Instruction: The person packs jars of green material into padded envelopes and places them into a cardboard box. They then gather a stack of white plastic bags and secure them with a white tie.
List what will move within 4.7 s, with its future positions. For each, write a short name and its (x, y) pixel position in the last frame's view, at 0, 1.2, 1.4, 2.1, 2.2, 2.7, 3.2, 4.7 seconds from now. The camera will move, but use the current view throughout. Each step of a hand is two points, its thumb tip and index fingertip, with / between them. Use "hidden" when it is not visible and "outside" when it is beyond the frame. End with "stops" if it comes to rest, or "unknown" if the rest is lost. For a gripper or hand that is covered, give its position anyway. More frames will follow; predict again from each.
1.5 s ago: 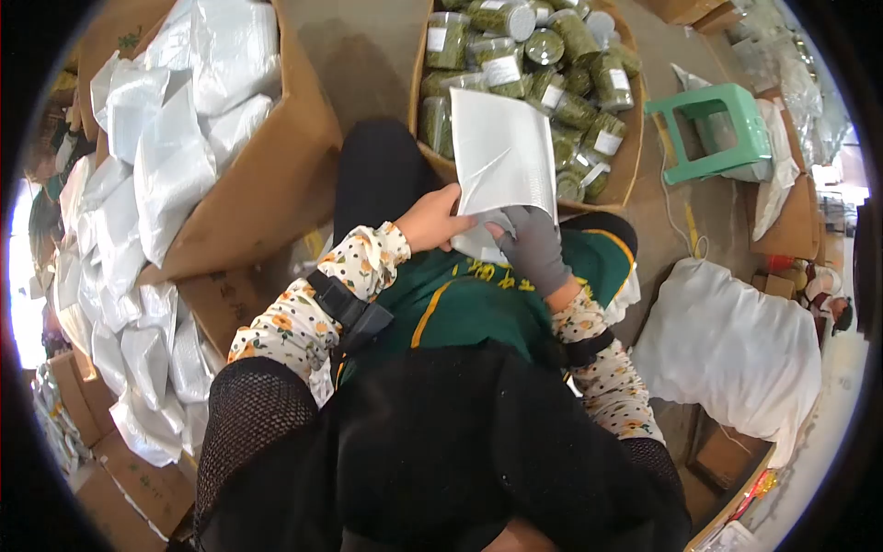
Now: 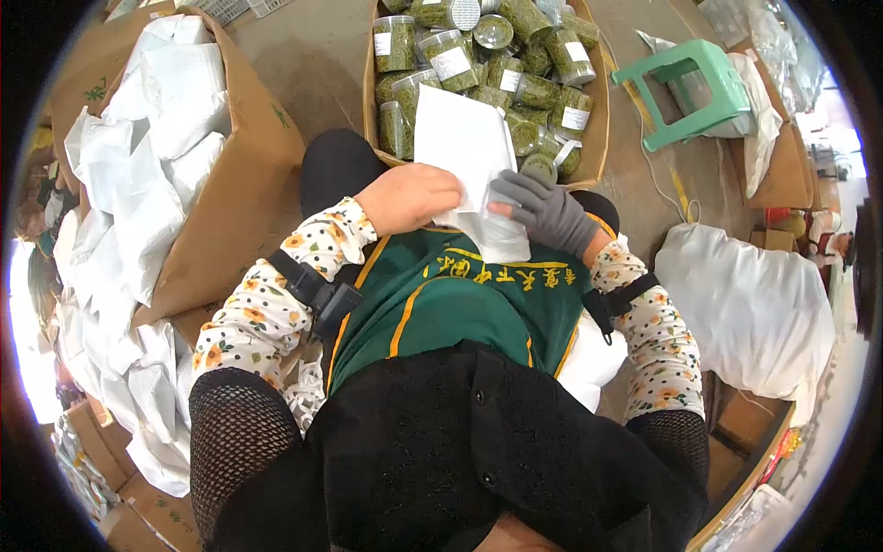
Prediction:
white padded envelope: (466, 163) (467, 182) (460, 175) hidden (76, 155) hidden hidden (86, 162)
stack of white padded envelopes: hidden hidden hidden hidden hidden hidden (615, 235) (728, 179)
left hand: (437, 208)/(454, 202) (440, 191)/(446, 195) (430, 187)/(440, 194) unknown
right hand: (522, 216)/(492, 203) (507, 190)/(481, 187) (507, 186)/(486, 183) (484, 160)/(485, 172) (474, 168)/(473, 176) (518, 189)/(519, 192) (634, 268)/(633, 271) (730, 291)/(741, 297)

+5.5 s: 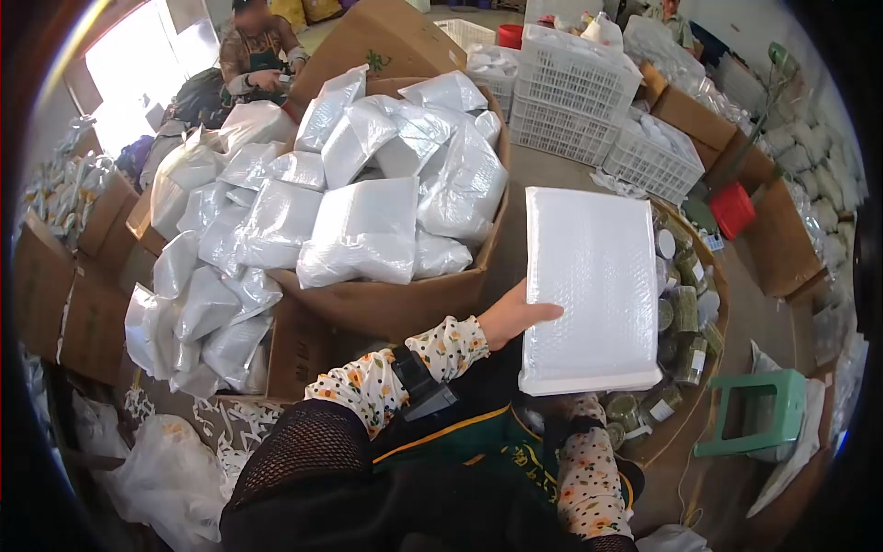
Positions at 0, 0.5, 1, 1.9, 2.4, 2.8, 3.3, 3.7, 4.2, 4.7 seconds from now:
stack of white padded envelopes: (590, 290) (598, 385) (611, 394) (569, 395) stops
white padded envelope: hidden hidden hidden (630, 363) (620, 355) (627, 353) (618, 370) (615, 379) stops
clear jar of green material: hidden (690, 423) (618, 417) (597, 431) hidden hidden hidden hidden hidden hidden
left hand: (561, 312)/(562, 276) (571, 369)/(572, 331) (552, 414)/(568, 400) (577, 397)/(591, 366) (593, 412)/(615, 382) (572, 403)/(592, 372) (560, 397)/(566, 380) (567, 385)/(564, 397) (561, 377)/(556, 387) (563, 377)/(573, 375)
right hand: (571, 343)/(592, 323) (676, 433)/(706, 432) (598, 443)/(643, 417) (581, 455)/(621, 439) (619, 397)/(636, 387) (605, 381)/(621, 369) (576, 394)/(592, 383) (560, 412)/(567, 399) (595, 466)/(593, 469) (627, 468)/(633, 452)

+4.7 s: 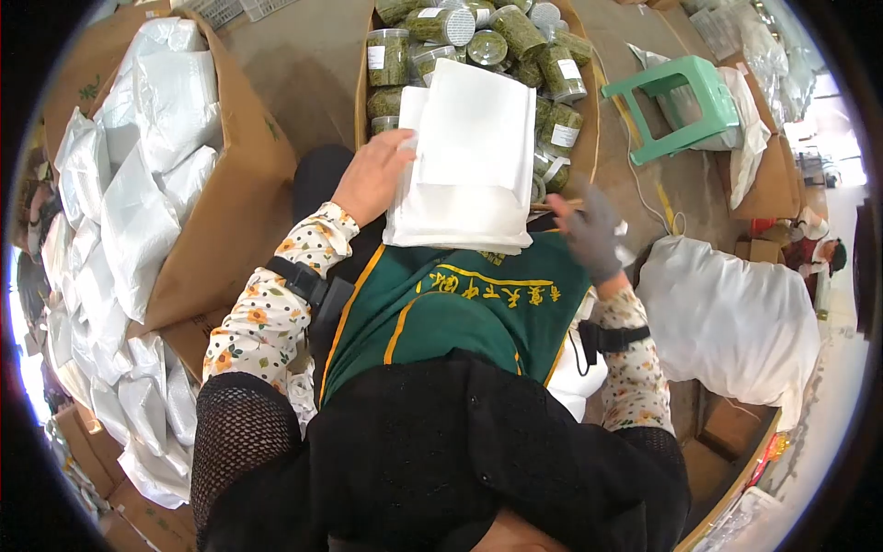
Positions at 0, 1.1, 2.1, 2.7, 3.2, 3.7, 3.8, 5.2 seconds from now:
stack of white padded envelopes: (458, 214) (458, 214) (458, 214) (458, 194) (443, 178) (441, 239) stops
white padded envelope: (476, 131) (481, 151) (86, 84) (82, 98) stops
clear jar of green material: hidden hidden (440, 76) (440, 76) (438, 67) (500, 72) (486, 130) hidden
left hand: (404, 168)/(413, 158) (442, 151)/(420, 164) unknown
right hand: (562, 214)/(553, 194) (517, 173)/(514, 173) (567, 177)/(556, 186) (537, 146)/(534, 153) (433, 101)/(467, 63) (504, 128)/(530, 70) (497, 187)/(522, 121) (438, 152)/(451, 130)

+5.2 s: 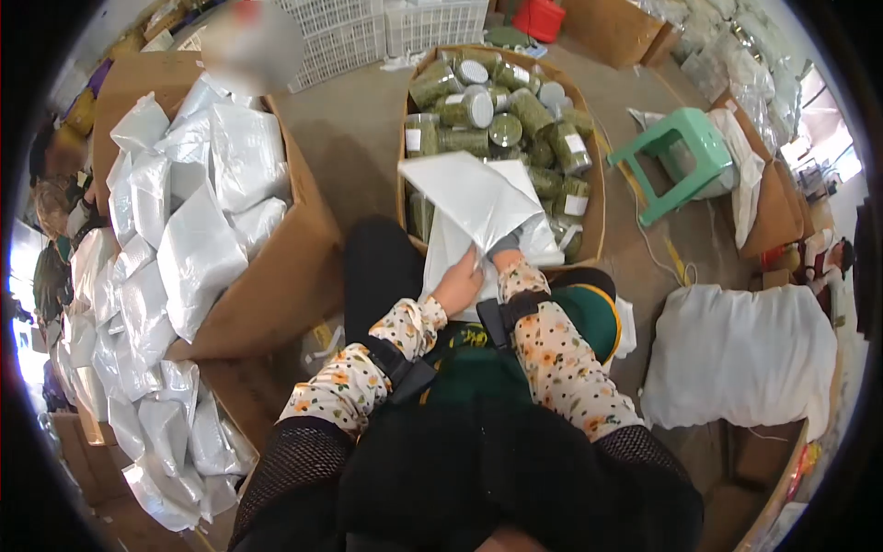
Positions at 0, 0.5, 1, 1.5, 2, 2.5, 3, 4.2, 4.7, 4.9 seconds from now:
stack of white padded envelopes: (462, 255) (462, 255) (462, 255) (462, 255) (462, 255) (462, 255) (462, 255) (462, 255) (501, 232) (505, 225)
white padded envelope: (472, 197) (481, 204) (469, 209) (464, 224) (465, 217) (475, 215) (473, 211) hidden hidden hidden
left hand: (478, 269)/(478, 243) (458, 274)/(455, 256) (437, 274)/(448, 265) (435, 255)/(429, 268) (423, 247)/(431, 235) (444, 261)/(448, 256) (453, 230)/(437, 226) (208, 77)/(207, 71) (478, 261)/(481, 242) (483, 254)/(482, 234)
right hand: (470, 222)/(480, 203) (474, 243)/(479, 233) (448, 275)/(446, 260) (535, 311)/(529, 305) (585, 250)/(577, 231) (525, 252)/(525, 244) (518, 228)/(524, 236) (558, 217)/(551, 223) (556, 231)/(556, 210) (528, 219)/(533, 210)

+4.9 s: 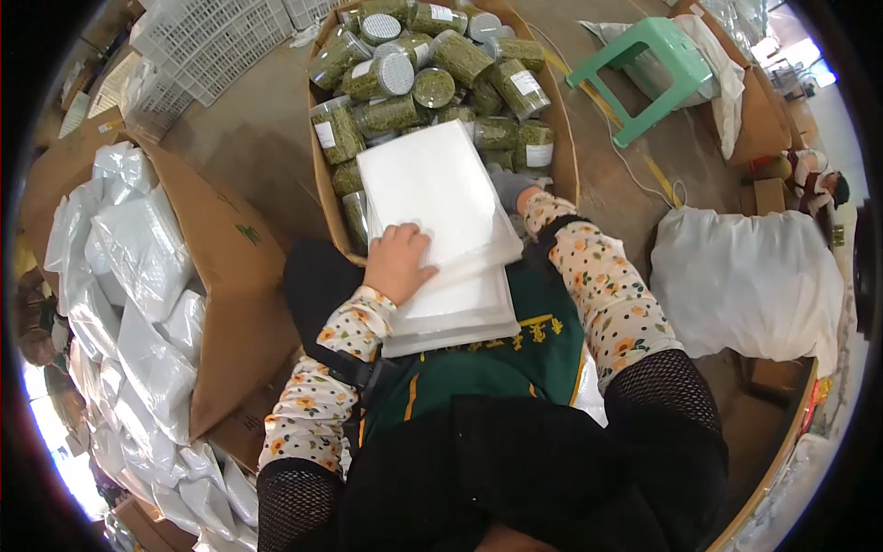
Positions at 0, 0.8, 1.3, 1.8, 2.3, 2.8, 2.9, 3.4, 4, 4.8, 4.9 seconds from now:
stack of white padded envelopes: (441, 248) (421, 324) stops
white padded envelope: (439, 197) (414, 199) (438, 196) (428, 168) (439, 192) (408, 220) (411, 225) (414, 227) (421, 225) stops
clear jar of green material: hidden (466, 256) (485, 260) (462, 231) hidden hidden hidden hidden hidden hidden hidden
left hand: (431, 265)/(425, 241) (420, 249)/(413, 246) (428, 245)/(407, 214) (418, 235)/(371, 210) (459, 274)/(459, 250) (390, 286)/(382, 269) (382, 280)/(385, 272) (382, 273)/(367, 244) (365, 271)/(364, 240) (375, 254)/(381, 252) (376, 249)/(378, 252)
right hand: (484, 189)/(488, 173) (491, 296)/(503, 239) (496, 275)/(513, 241) (468, 251)/(495, 217) (454, 210)/(467, 186) (407, 273)/(401, 253) (400, 292)/(393, 277) (393, 302)/(395, 292) (601, 244)/(601, 214) (487, 221)/(484, 222) (483, 220)/(480, 220)

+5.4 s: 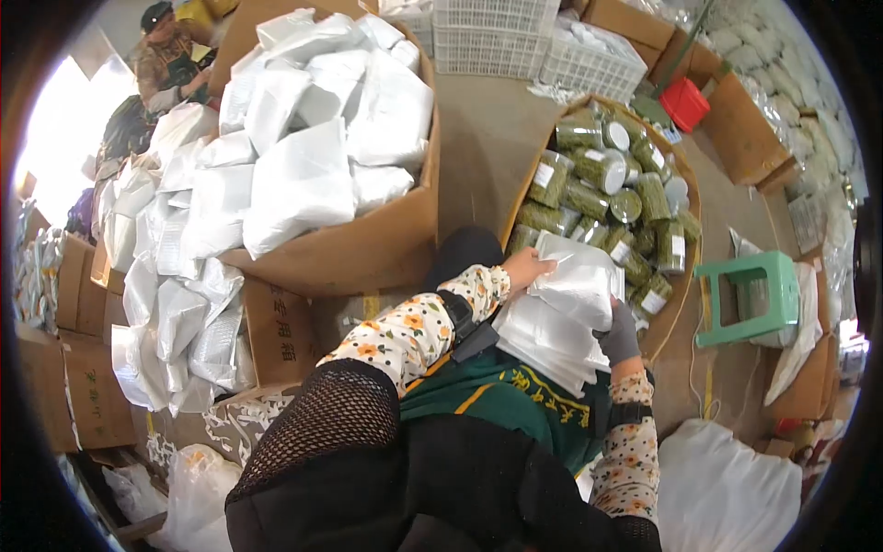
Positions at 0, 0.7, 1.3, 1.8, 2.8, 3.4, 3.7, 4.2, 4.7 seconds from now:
stack of white padded envelopes: (549, 338) (549, 338) (549, 338) (579, 297) (563, 304) (534, 298) stops
white padded envelope: (577, 280) (533, 210) (391, 132) (301, 96) stops
white padded envelope: hidden hidden (585, 305) (583, 294) (594, 274) (610, 271) (609, 262) (573, 276) (571, 276)
clear jar of green material: hidden hidden hidden hidden (599, 348) (620, 338) hidden hidden hidden
left hand: (555, 269)/(541, 261) (511, 218)/(517, 211) (379, 127)/(377, 86) (558, 334)/(572, 311) (579, 302)/(579, 298) (596, 325)/(605, 296) (609, 339)/(620, 307) (559, 336)/(572, 299) (530, 327)/(544, 275)
right hand: (614, 294)/(601, 298) (580, 273)/(590, 190) (656, 315)/(666, 305) (609, 295)/(611, 293) (603, 381)/(633, 357) (617, 360)/(644, 351) (623, 314)/(626, 304) (575, 296)/(589, 281) (533, 320)/(537, 308)

